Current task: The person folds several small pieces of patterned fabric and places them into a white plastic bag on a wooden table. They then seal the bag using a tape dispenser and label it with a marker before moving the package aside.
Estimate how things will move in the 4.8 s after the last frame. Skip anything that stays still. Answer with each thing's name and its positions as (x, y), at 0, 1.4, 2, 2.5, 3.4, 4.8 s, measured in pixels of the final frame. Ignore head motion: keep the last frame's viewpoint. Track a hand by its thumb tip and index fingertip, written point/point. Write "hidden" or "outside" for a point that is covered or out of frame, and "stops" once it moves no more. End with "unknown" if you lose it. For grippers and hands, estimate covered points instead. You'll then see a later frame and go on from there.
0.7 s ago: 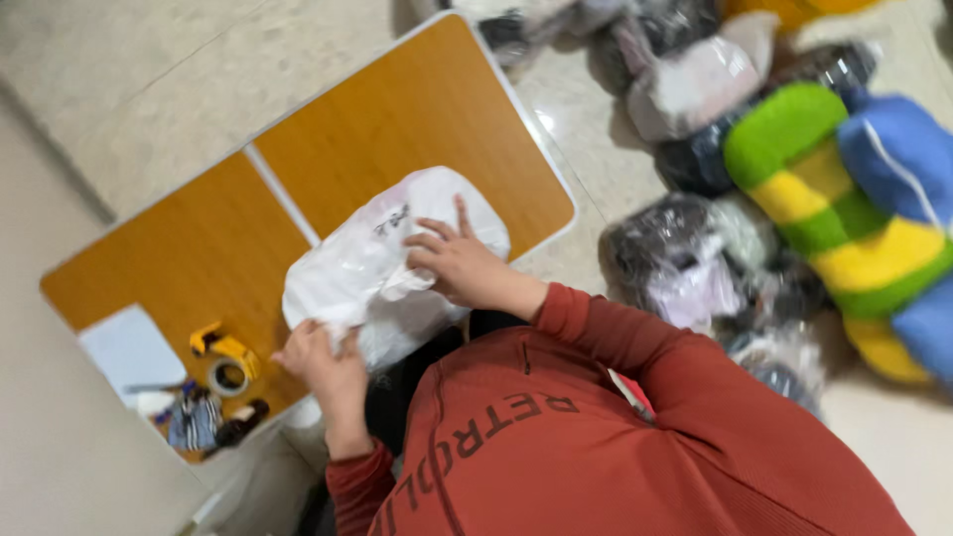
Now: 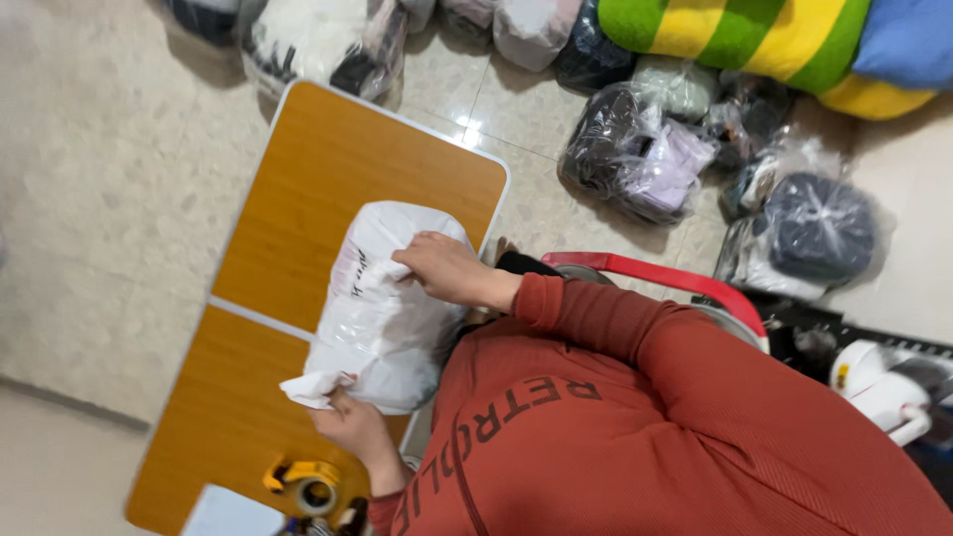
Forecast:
white plastic package with handwritten label: (384, 307) (542, 66) (490, 64) outside stops
left hand: (328, 384)/(333, 379) outside outside outside (556, 85)/(540, 64) (460, 287)/(452, 278)
right hand: (413, 275)/(399, 264) outside outside (483, 37)/(473, 38) (613, 42)/(601, 20) (531, 192)/(498, 184)

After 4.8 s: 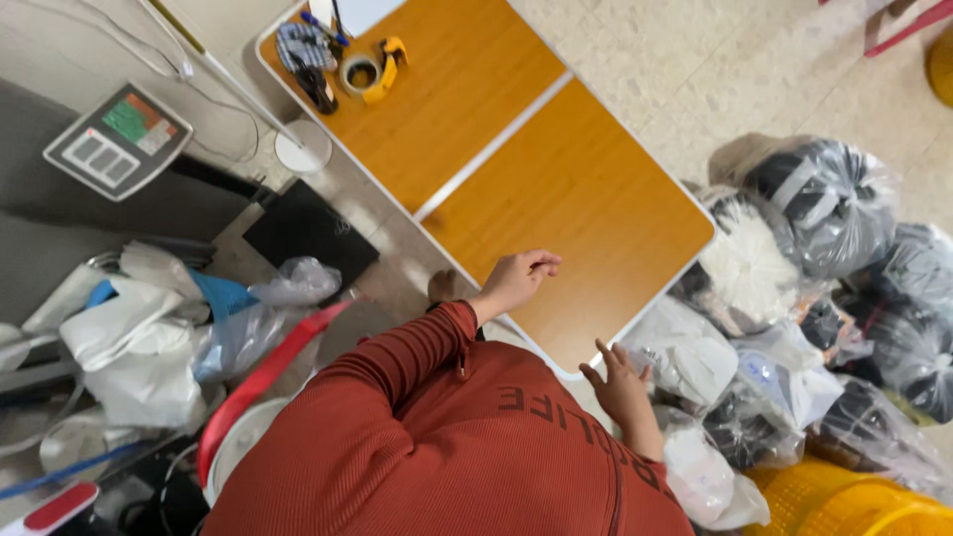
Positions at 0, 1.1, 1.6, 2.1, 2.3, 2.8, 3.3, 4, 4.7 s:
small dark bottle: (317, 89) (317, 89) (317, 89) (347, 100) (346, 91) (343, 93) (373, 80) (373, 80) hidden
left hand: (546, 266)/(555, 262) (444, 219)/(448, 211) (368, 121)/(338, 106) (362, 106)/(351, 93) (351, 98)/(352, 88) (353, 100)/(353, 79) (427, 65)/(432, 25) (596, 175)/(609, 177) (644, 298)/(660, 301)
right hand: (583, 366)/(599, 340) (550, 304)/(558, 275) (476, 229)/(485, 198) (414, 180)/(418, 143) (438, 212)/(448, 189) (455, 207)/(466, 186) (465, 195)/(475, 194) (514, 262)/(526, 266) (560, 325)/(566, 337)

